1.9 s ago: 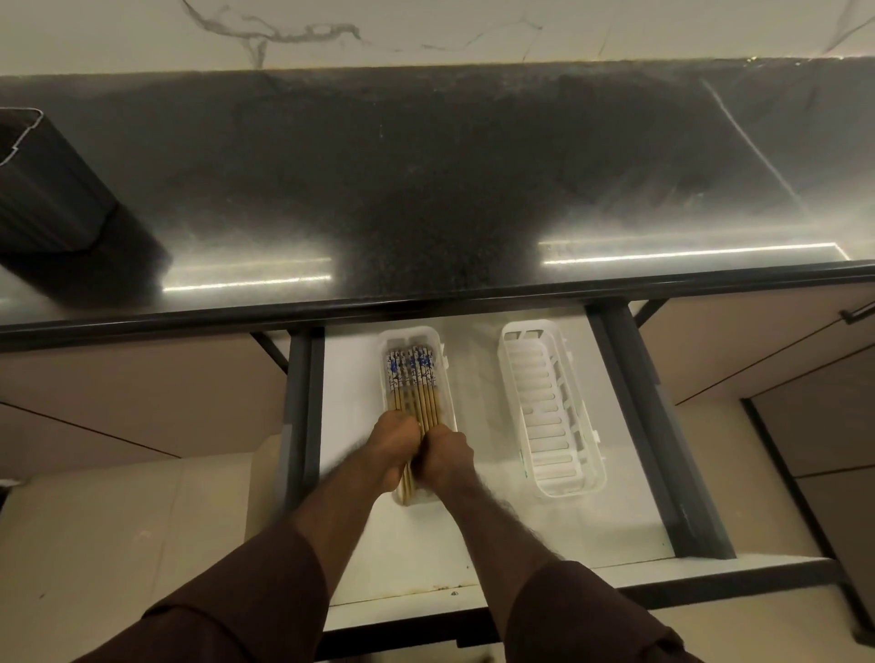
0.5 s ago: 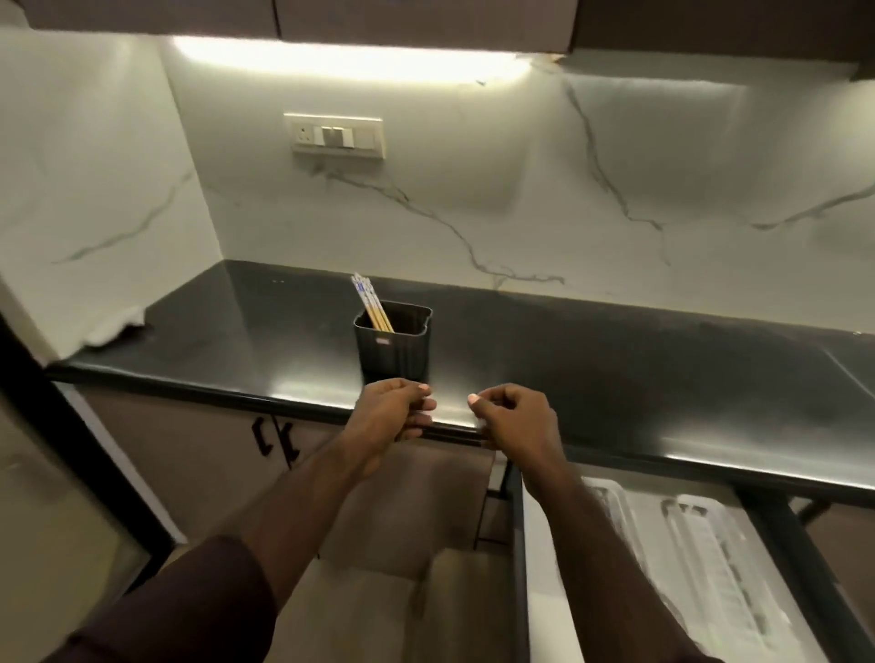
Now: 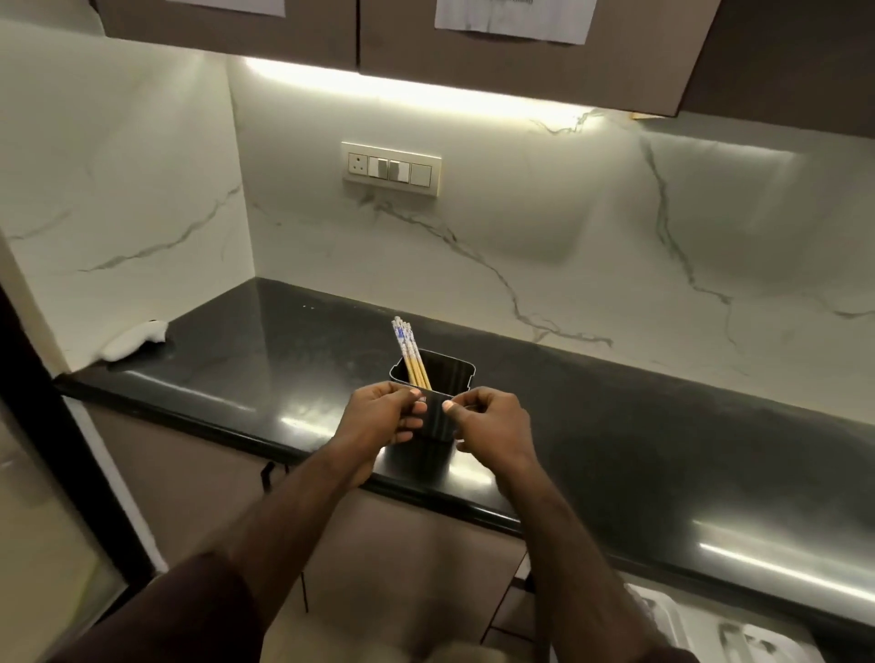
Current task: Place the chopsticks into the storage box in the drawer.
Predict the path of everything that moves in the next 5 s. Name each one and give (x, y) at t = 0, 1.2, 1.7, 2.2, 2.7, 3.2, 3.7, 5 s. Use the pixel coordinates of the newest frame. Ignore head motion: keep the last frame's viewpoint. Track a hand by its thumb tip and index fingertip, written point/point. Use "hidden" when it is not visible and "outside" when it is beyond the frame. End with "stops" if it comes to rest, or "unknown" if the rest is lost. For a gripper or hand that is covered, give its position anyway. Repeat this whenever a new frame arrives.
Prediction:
bunch of wooden chopsticks with blue-patterned tops: hidden (422, 364) (434, 365) (440, 364) (455, 335) (513, 336) (675, 476) outside
left hand: (414, 392)/(423, 396) (404, 342)/(411, 336) (422, 343)/(422, 332) (418, 333)/(410, 306) (456, 306)/(465, 306) (519, 302)/(524, 298) (696, 433)/(700, 428) outside
right hand: (448, 402)/(449, 404) (415, 367)/(421, 367) (431, 368)/(433, 369) (434, 366)/(436, 365) (448, 331)/(449, 323) (496, 373)/(494, 369) (675, 562)/(660, 547) outside

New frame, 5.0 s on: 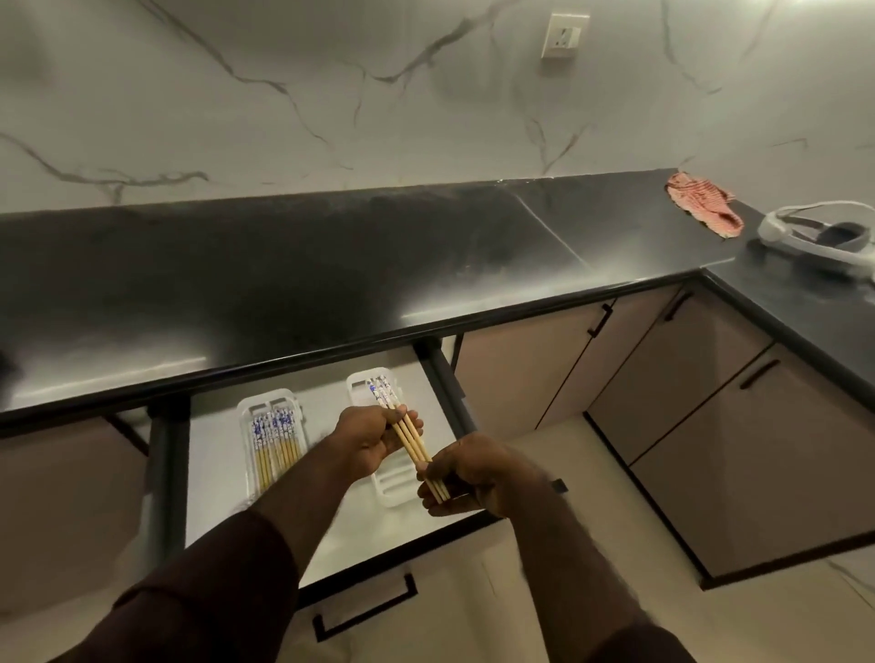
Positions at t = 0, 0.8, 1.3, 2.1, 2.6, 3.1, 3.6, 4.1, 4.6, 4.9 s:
left hand: (401, 413)/(402, 416) (398, 416)/(401, 418) (394, 411)/(401, 414) (395, 408)/(406, 413) (391, 403)/(405, 414) (380, 389)/(394, 400) (310, 358)/(330, 366) outside outside outside
right hand: (420, 471)/(422, 482) (400, 455)/(411, 459) (405, 455)/(413, 447) (400, 452)/(402, 453) (399, 468)/(401, 464) (410, 421)/(409, 416) (343, 371)/(334, 366) outside outside outside

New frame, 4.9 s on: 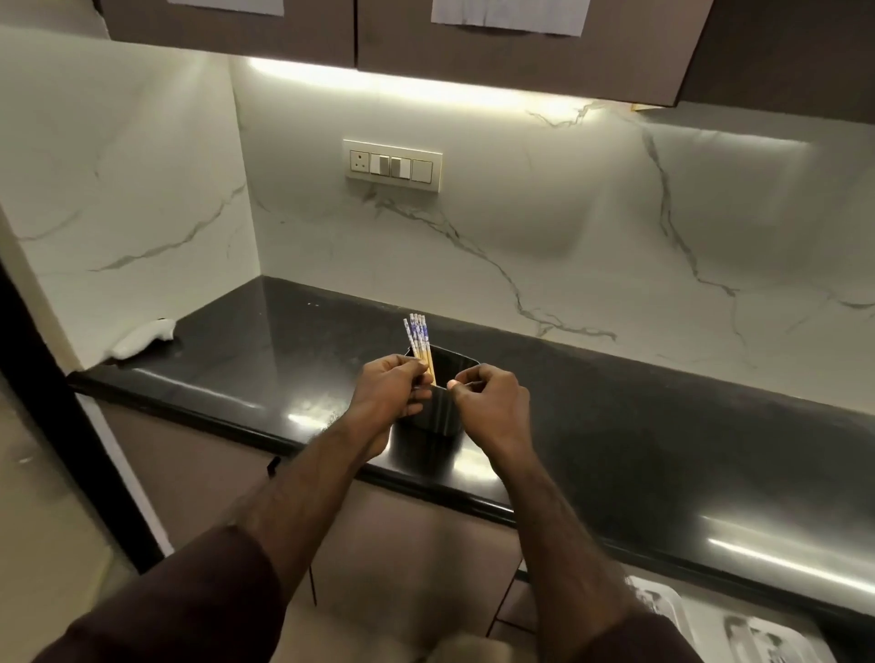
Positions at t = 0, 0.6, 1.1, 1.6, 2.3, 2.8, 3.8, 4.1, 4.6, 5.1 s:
bunch of wooden chopsticks with blue-patterned tops: (425, 360) (425, 357) (425, 357) (433, 360) (448, 308) (509, 342) outside outside outside outside
left hand: (420, 364)/(430, 366) (418, 332)/(423, 328) (411, 333)/(416, 328) (414, 329)/(417, 325) (444, 270)/(449, 271) (507, 297)/(502, 262) outside outside outside outside
right hand: (455, 382)/(454, 380) (433, 352)/(436, 350) (420, 366)/(422, 366) (427, 365)/(427, 365) (445, 335)/(445, 331) (504, 383)/(495, 383) outside outside outside outside

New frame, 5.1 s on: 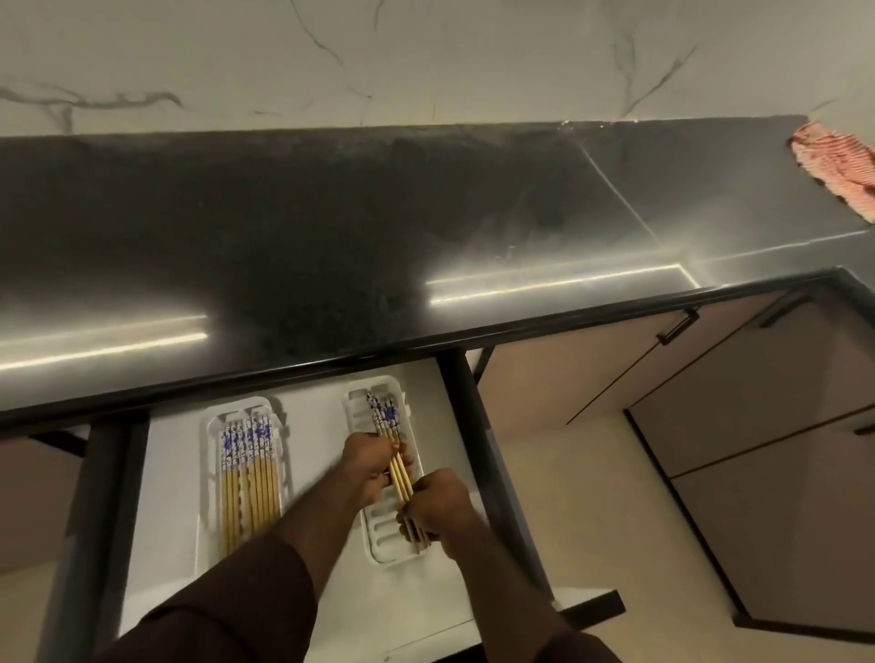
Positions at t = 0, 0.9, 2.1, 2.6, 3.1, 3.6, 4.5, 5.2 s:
left hand: (390, 452)/(404, 448) (389, 441)/(389, 438) (384, 444)/(401, 451) (307, 474)/(327, 476) outside outside outside outside
right hand: (401, 504)/(406, 499) (387, 499)/(392, 495) (413, 485)/(407, 466) (346, 500)/(357, 480) outside outside outside outside

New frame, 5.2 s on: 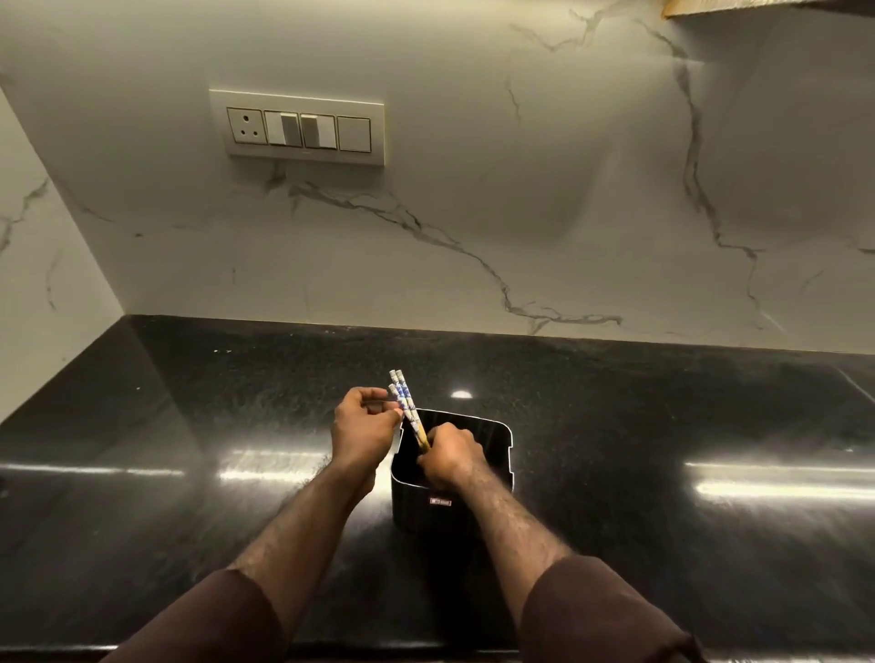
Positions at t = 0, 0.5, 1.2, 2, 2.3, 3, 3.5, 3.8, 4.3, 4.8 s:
bunch of wooden chopsticks with blue-patterned tops: (417, 427) (431, 410) (498, 398) outside outside outside outside outside outside outside
left hand: (398, 414)/(389, 396) (421, 377)/(429, 368) (484, 339)/(490, 337) outside outside outside outside outside outside outside
right hand: (422, 462)/(418, 451) (423, 421)/(416, 423) (528, 480)/(507, 479) outside outside outside outside outside outside outside

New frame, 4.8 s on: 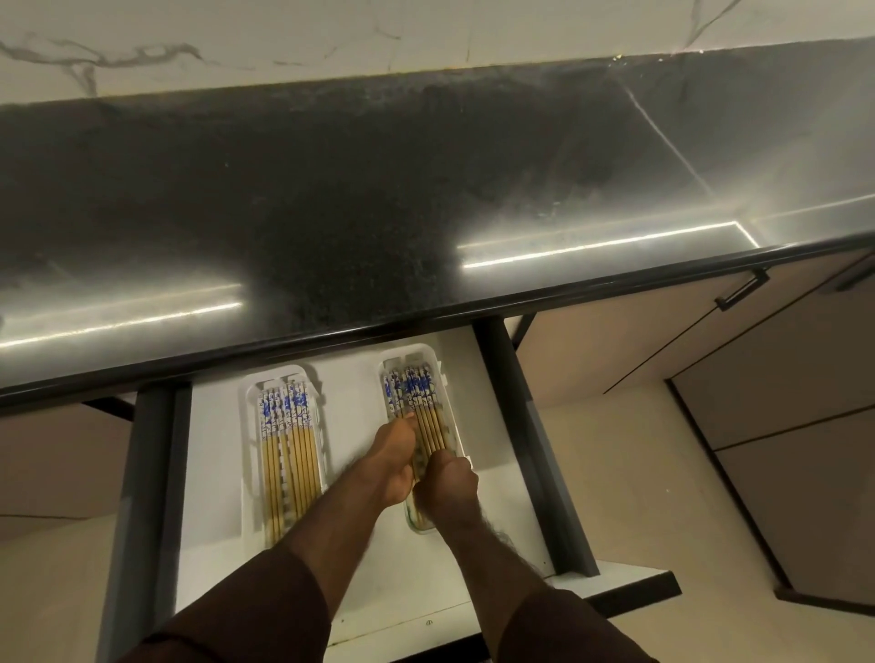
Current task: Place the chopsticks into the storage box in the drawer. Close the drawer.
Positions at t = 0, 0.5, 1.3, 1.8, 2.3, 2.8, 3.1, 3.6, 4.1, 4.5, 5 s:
white-lined drawer with black handle: (362, 492) (362, 492) (362, 492) (362, 492) (362, 492) (362, 492) (362, 492) (345, 425) (339, 394) (342, 379) (334, 367)
left hand: (405, 417)/(439, 422) (411, 420)/(425, 418) (285, 524)/(288, 498) outside/(226, 641) outside outside outside (284, 618)/(289, 612) (257, 520)/(264, 523) (250, 487)/(256, 484) (248, 442)/(254, 442)
right hand: (417, 469)/(431, 459) (422, 448)/(434, 435) (361, 512)/(380, 453) outside/(343, 623) outside outside (396, 628)/(412, 620) (378, 538)/(402, 517) (359, 460)/(390, 459) (343, 407)/(378, 402) (339, 362)/(366, 365)

